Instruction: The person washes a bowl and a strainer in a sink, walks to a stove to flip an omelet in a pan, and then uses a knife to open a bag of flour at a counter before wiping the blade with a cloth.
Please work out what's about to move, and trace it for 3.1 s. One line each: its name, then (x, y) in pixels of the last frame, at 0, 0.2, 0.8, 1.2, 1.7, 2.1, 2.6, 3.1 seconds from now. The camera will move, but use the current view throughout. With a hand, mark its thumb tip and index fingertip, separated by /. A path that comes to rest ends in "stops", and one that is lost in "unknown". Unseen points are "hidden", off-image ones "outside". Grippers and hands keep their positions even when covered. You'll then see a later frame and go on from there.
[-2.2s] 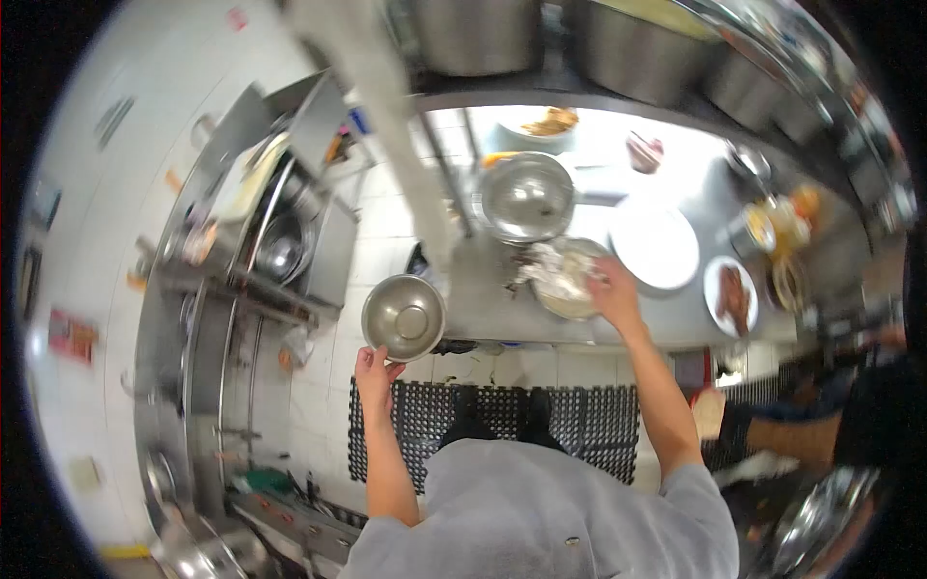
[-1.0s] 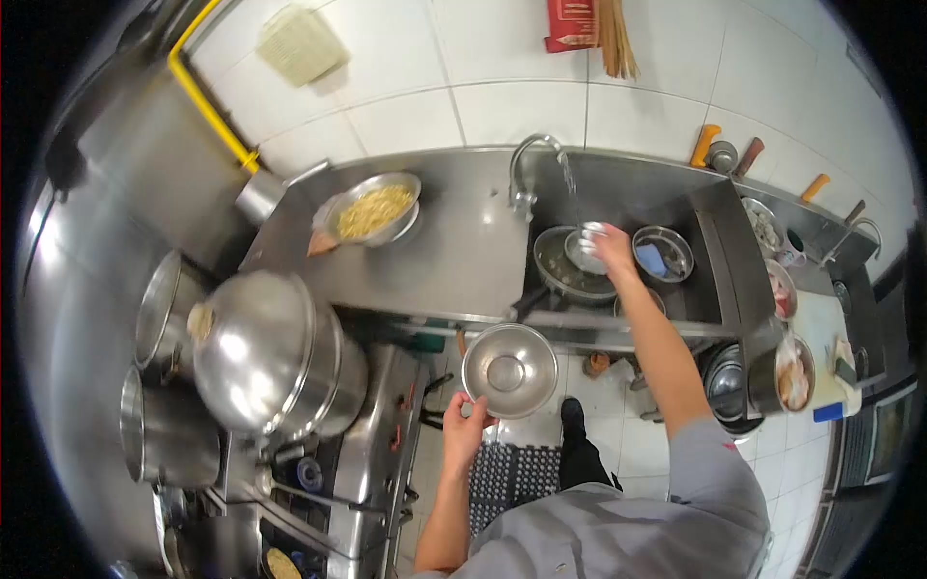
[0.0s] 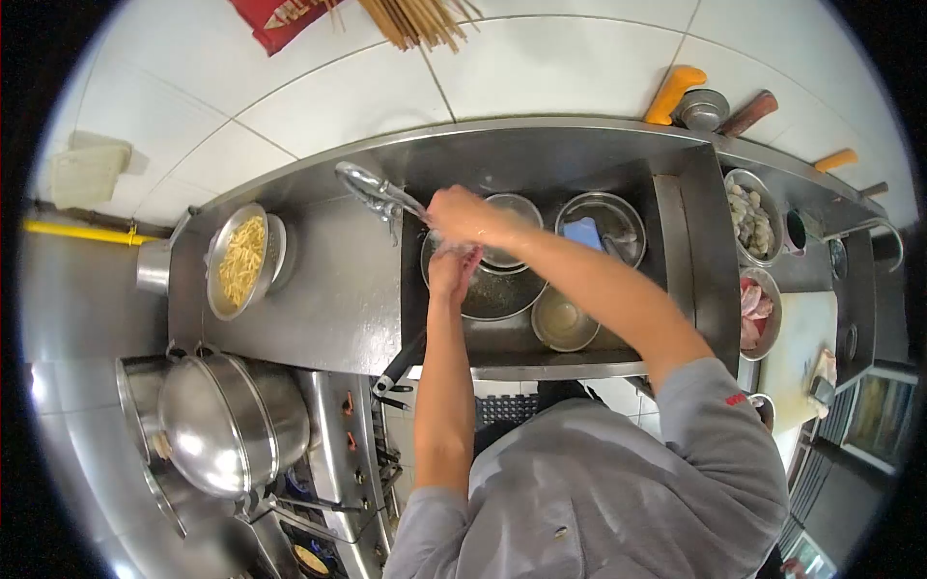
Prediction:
small steel bowl: (565, 318) (565, 318) (565, 318) (564, 319) (498, 228) stops
left hand: (460, 237)/(466, 228) (456, 221)/(462, 221) (457, 206)/(472, 215) (467, 218)/(469, 220) (453, 208)/(456, 202) (447, 214)/(449, 210) (457, 216)/(459, 213) (443, 203)/(449, 206)
right hand: (438, 226)/(441, 221) (454, 209)/(457, 208) (479, 243)/(478, 244) (564, 293)/(563, 278) (566, 290)/(560, 288) (536, 296)/(531, 277) (534, 305)/(526, 281) (552, 317)/(554, 315)

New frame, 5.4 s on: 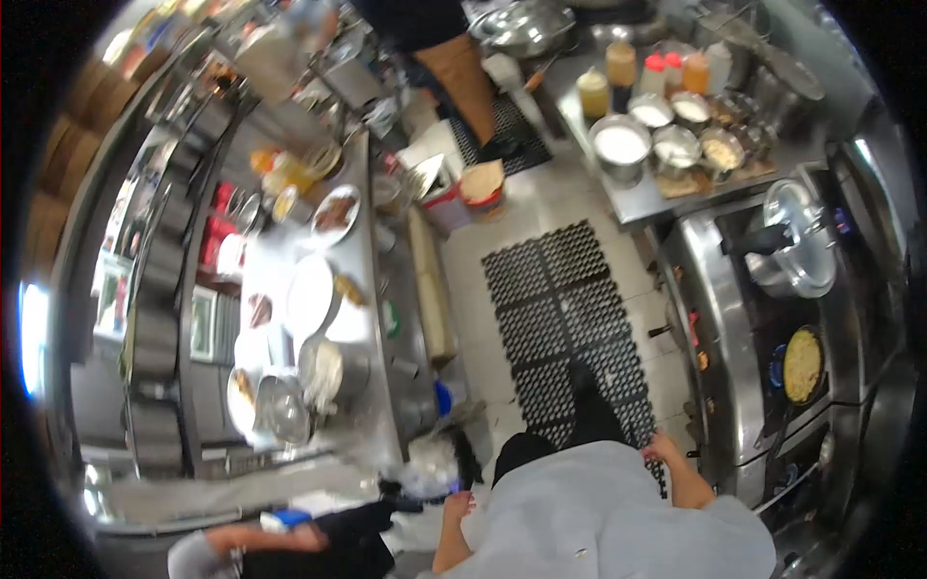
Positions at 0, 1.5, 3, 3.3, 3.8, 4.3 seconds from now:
large steel mixing bowl: hidden (688, 66) (517, 18) (449, 133) (372, 216) (302, 273)
left hand: (467, 489)/(471, 489) (439, 224)/(442, 229) (444, 161)/(451, 167) (415, 164)/(422, 166) (371, 243)/(375, 246) (312, 293)/(313, 296)
right hand: (647, 432)/(647, 426) (666, 60)/(679, 71) (531, 36)/(534, 35) (474, 145)/(475, 141) (434, 182)/(425, 170) (441, 218)/(442, 218)

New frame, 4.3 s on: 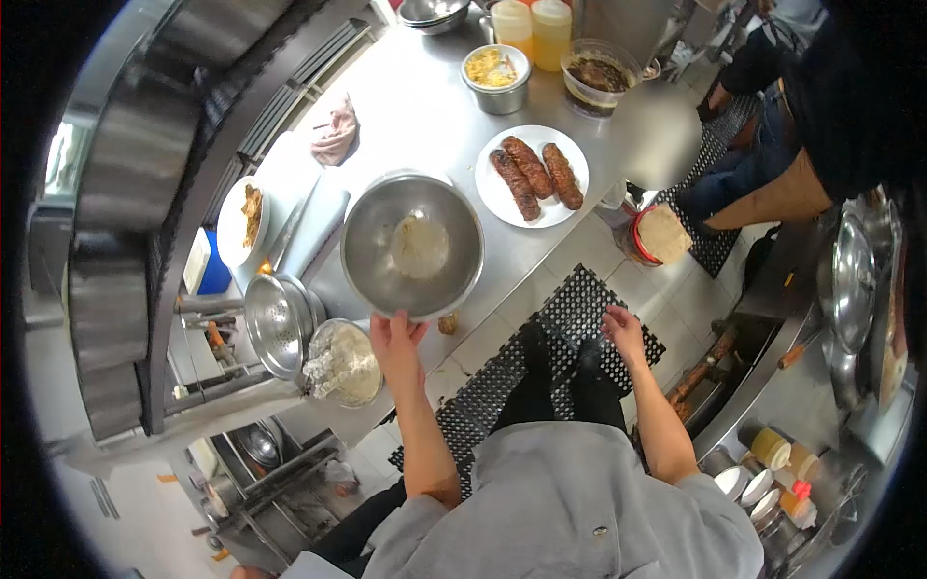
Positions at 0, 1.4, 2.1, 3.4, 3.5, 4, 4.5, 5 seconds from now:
large steel mixing bowl: (413, 246) (524, 384) (598, 372) (567, 386) (548, 361) (467, 309) (442, 308) (442, 308)
battered food roll: (449, 323) (587, 447) outside hidden hidden hidden hidden hidden
left hand: (401, 307)/(399, 305) (505, 391)/(506, 385) (580, 398)/(578, 392) (519, 407)/(520, 403) (495, 399)/(497, 394) (449, 365)/(449, 358) (555, 341)/(553, 336) (555, 254)/(554, 238)
right hand: (606, 314)/(606, 305) (583, 457)/(597, 450) outside (570, 496)/(574, 491) (578, 484)/(582, 477) (587, 410)/(586, 405) (590, 320)/(585, 319) (577, 234)/(565, 237)

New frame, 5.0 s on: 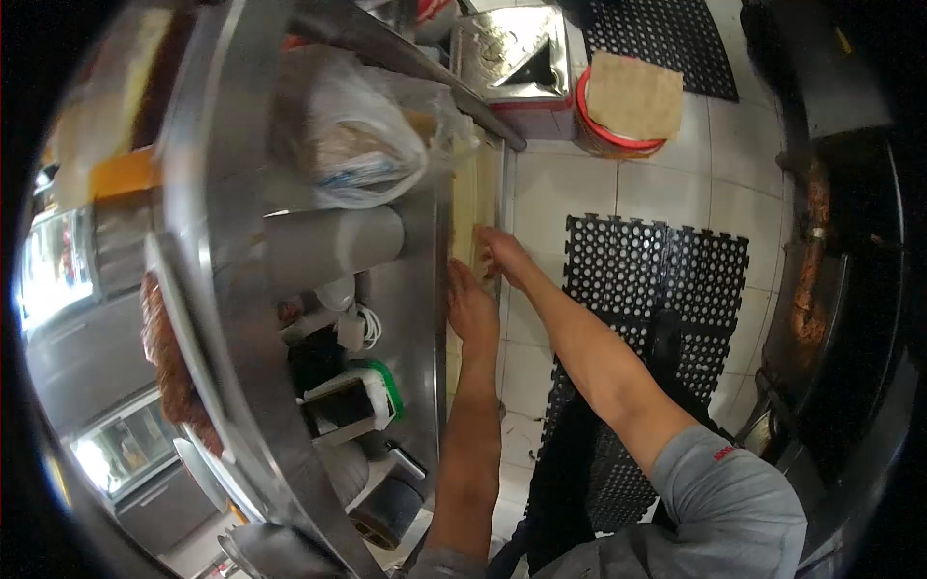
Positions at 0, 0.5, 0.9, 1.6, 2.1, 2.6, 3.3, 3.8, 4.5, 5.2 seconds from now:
cream plastic tub: (474, 217) (520, 204) (505, 209) (476, 218) stops
cream plastic tub lid: (462, 214) (459, 194) (462, 193) (469, 215) stops
left hand: (473, 281)/(455, 259) (478, 270)/(451, 247) (468, 261)/(447, 244) (562, 386)/(548, 367) (534, 459)/(532, 452) (566, 516)/(567, 516) outside outside (468, 575)/(466, 571) outside
right hand: (481, 224)/(477, 234) (561, 238)/(560, 240) (536, 247)/(539, 236) (652, 349)/(655, 360) (710, 519)/(700, 520) outside outside outside outside unknown

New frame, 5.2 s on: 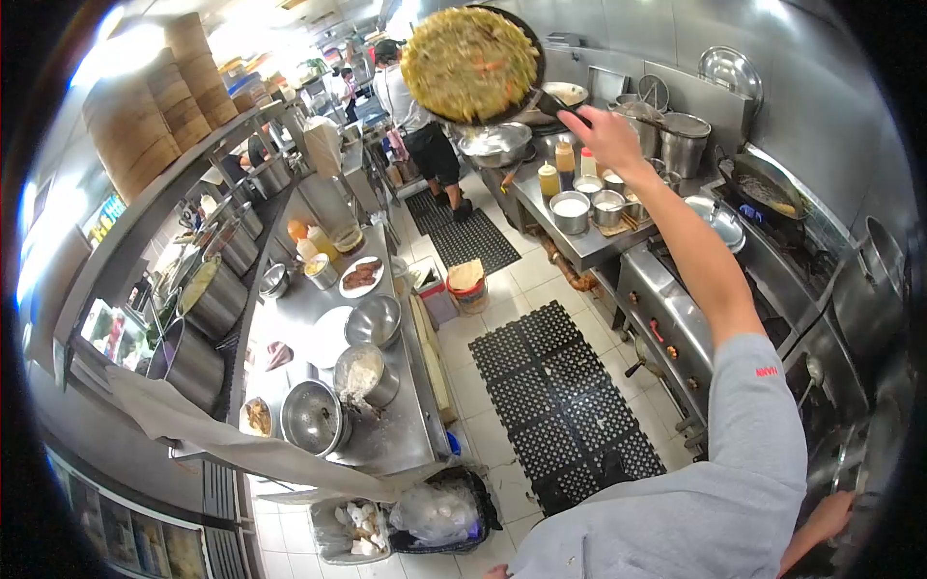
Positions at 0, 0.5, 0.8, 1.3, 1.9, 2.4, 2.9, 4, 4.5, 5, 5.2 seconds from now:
black frying pan: (485, 67) (524, 299) (560, 397) (727, 341) (751, 320) stops
yellow omelet: (469, 65) (524, 300) (560, 397) (727, 342) (751, 321) stops
long wooden chopstick: hidden hidden hidden hidden hidden hidden hidden (630, 261) (671, 305) (749, 290) (745, 292)
long wooden chopstick: hidden hidden hidden hidden hidden hidden hidden (632, 264) (679, 324) (776, 308) (780, 316)
left hand: (506, 557)/(505, 558) (509, 569)/(512, 570) (508, 559)/(510, 560) (524, 510)/(520, 513) (548, 467)/(543, 472) (498, 429)/(495, 431) (495, 410)/(492, 411) (536, 336)/(536, 343) (664, 328)/(668, 335) (733, 289)/(740, 287) (731, 290)/(735, 290)
right hand: (564, 121)/(581, 127) (567, 332)/(581, 341) (598, 432)/(606, 428) (727, 391)/(732, 392) (738, 353)/(747, 358) (730, 351)/(729, 356) (640, 296)/(641, 298) (632, 282)/(630, 283) (660, 350)/(659, 348) (788, 332)/(785, 326) (791, 333)/(788, 335)

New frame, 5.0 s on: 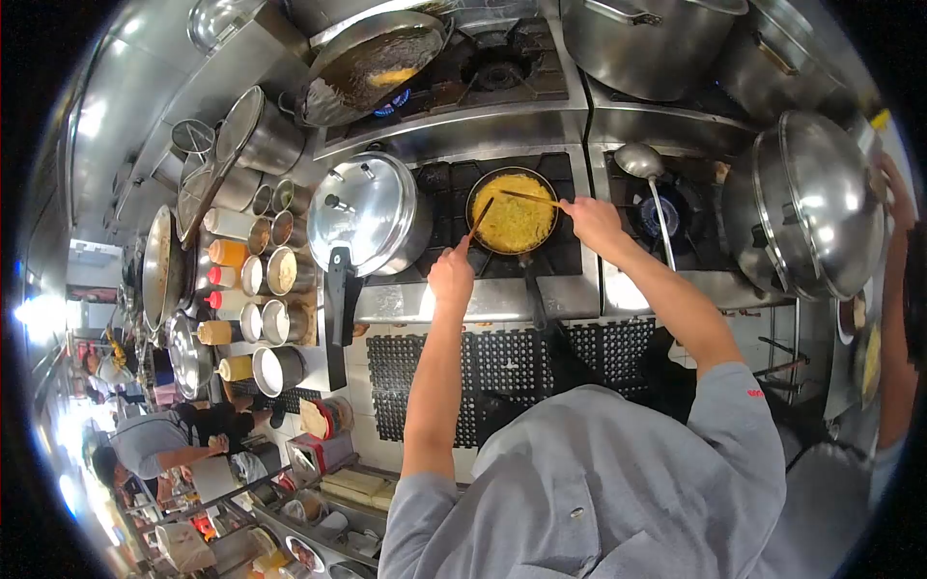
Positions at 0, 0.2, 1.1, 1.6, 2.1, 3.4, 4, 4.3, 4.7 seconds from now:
long wooden chopstick: (478, 223) (477, 222) (492, 246) (500, 206) (478, 210) (497, 253) (484, 253) (437, 319) (418, 407)
long wooden chopstick: (532, 198) (545, 189) (571, 195) (546, 173) (531, 177) (559, 220) (515, 246) (449, 320) (426, 405)
left hand: (461, 253)/(464, 234) (459, 250)/(463, 235) (468, 265)/(476, 259) (479, 225)/(487, 218) (461, 225)/(457, 233) (468, 270)/(473, 267) (512, 297)/(513, 290) (452, 354)/(453, 352) (433, 428)/(434, 430)
right hand: (578, 209)/(566, 201) (580, 192)/(577, 193) (609, 182)/(609, 184) (586, 171)/(586, 174) (564, 173)/(567, 176) (601, 208)/(601, 208) (653, 297)/(664, 277) (668, 294)/(679, 271) (676, 292)/(686, 274)

